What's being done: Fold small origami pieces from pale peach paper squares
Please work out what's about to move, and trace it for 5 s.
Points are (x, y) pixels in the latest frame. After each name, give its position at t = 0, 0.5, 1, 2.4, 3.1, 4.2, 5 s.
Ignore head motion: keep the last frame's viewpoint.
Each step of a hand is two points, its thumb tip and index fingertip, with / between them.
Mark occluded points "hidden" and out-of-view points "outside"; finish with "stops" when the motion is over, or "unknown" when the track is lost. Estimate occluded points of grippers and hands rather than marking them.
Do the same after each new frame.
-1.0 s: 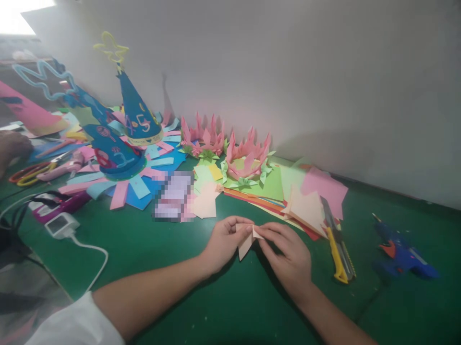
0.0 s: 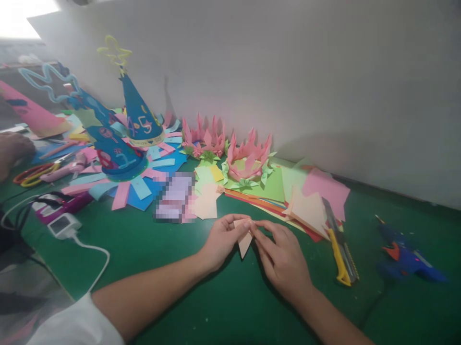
pale peach folded origami paper: (244, 239) (249, 241) (249, 246) (251, 251) (252, 249) (256, 244) (256, 252)
left hand: (252, 222)/(250, 219) (258, 228)/(252, 224) (260, 237)/(252, 228) (256, 230)/(247, 224) (255, 230)/(252, 231) (260, 235)/(254, 227) (260, 245)/(254, 244)
right hand: (261, 241)/(247, 224) (257, 234)/(259, 234) (260, 235)/(262, 243) (258, 235)/(259, 239) (257, 235)/(259, 239) (260, 232)/(261, 239) (259, 236)/(261, 244)

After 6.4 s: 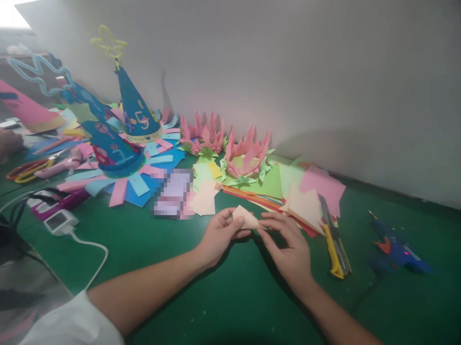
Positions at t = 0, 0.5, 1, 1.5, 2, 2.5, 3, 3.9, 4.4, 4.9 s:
pale peach folded origami paper: (246, 218) (248, 226) (252, 226) (250, 226) (248, 225) (249, 225) (247, 224) (244, 221) (245, 225) (245, 227)
left hand: (248, 218)/(246, 213) (249, 219)/(234, 214) (252, 222)/(247, 222) (254, 231)/(252, 221) (253, 233)/(255, 221) (251, 234)/(258, 222) (253, 232)/(251, 219) (250, 228)/(246, 215) (251, 232)/(251, 221) (253, 234)/(252, 222)
right hand: (262, 229)/(261, 226) (253, 238)/(258, 239) (256, 236)/(257, 238) (255, 236)/(254, 239) (255, 235)/(252, 236) (256, 236)/(254, 238) (254, 235)/(251, 235) (256, 232)/(256, 235) (254, 231)/(254, 235) (253, 234)/(250, 237)

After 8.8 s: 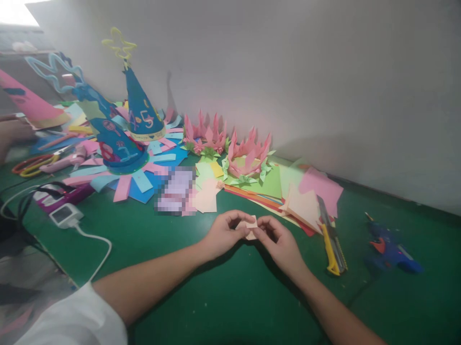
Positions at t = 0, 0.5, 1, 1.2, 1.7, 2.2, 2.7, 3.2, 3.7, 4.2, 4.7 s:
left hand: (256, 232)/(254, 223) (258, 233)/(255, 221) (260, 242)/(260, 224) (259, 244)/(261, 225) (262, 240)/(254, 211) (255, 223)/(246, 213) (255, 224)/(253, 221) (250, 224)/(254, 221) (251, 229)/(254, 222) (255, 232)/(254, 216) (259, 235)/(253, 224)
right hand: (255, 227)/(257, 228) (256, 227)/(257, 236) (258, 226)/(262, 240) (258, 226)/(266, 242) (259, 226)/(267, 241) (251, 232)/(258, 236) (256, 230)/(254, 226) (256, 229)/(256, 226) (254, 231)/(255, 224) (259, 226)/(258, 229) (257, 229)/(257, 232)

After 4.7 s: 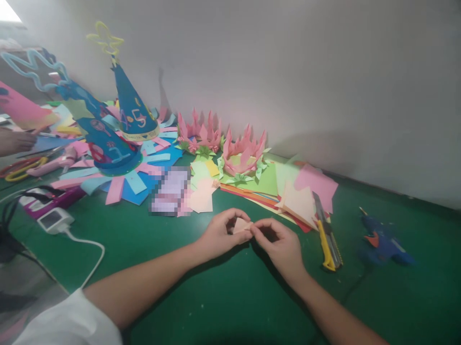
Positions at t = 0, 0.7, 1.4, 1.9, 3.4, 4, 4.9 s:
left hand: (255, 234)/(249, 223) (255, 231)/(241, 220) (252, 226)/(237, 213) (250, 222)/(241, 212) (248, 223)/(246, 215) (247, 224)/(248, 217) (248, 226)/(251, 222)
right hand: (254, 227)/(254, 231) (252, 227)/(254, 226) (254, 227)/(253, 221) (258, 224)/(258, 227) (248, 230)/(245, 230) stops

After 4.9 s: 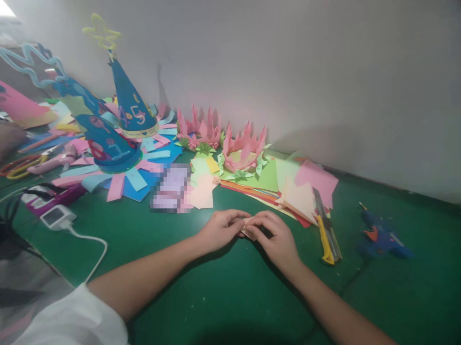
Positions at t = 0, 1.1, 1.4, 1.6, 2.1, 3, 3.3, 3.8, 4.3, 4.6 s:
pale peach folded origami paper: (247, 227) (252, 225) (253, 225) (253, 226) (253, 225) (246, 217) stops
right hand: (249, 225)/(247, 228) (254, 220)/(258, 213) (254, 222)/(258, 211) (254, 223)/(260, 213) (255, 221)/(264, 213) (252, 224)/(250, 223) (252, 224)/(249, 222) (254, 224)/(251, 225) (254, 224)/(253, 226) (253, 224)/(253, 228)

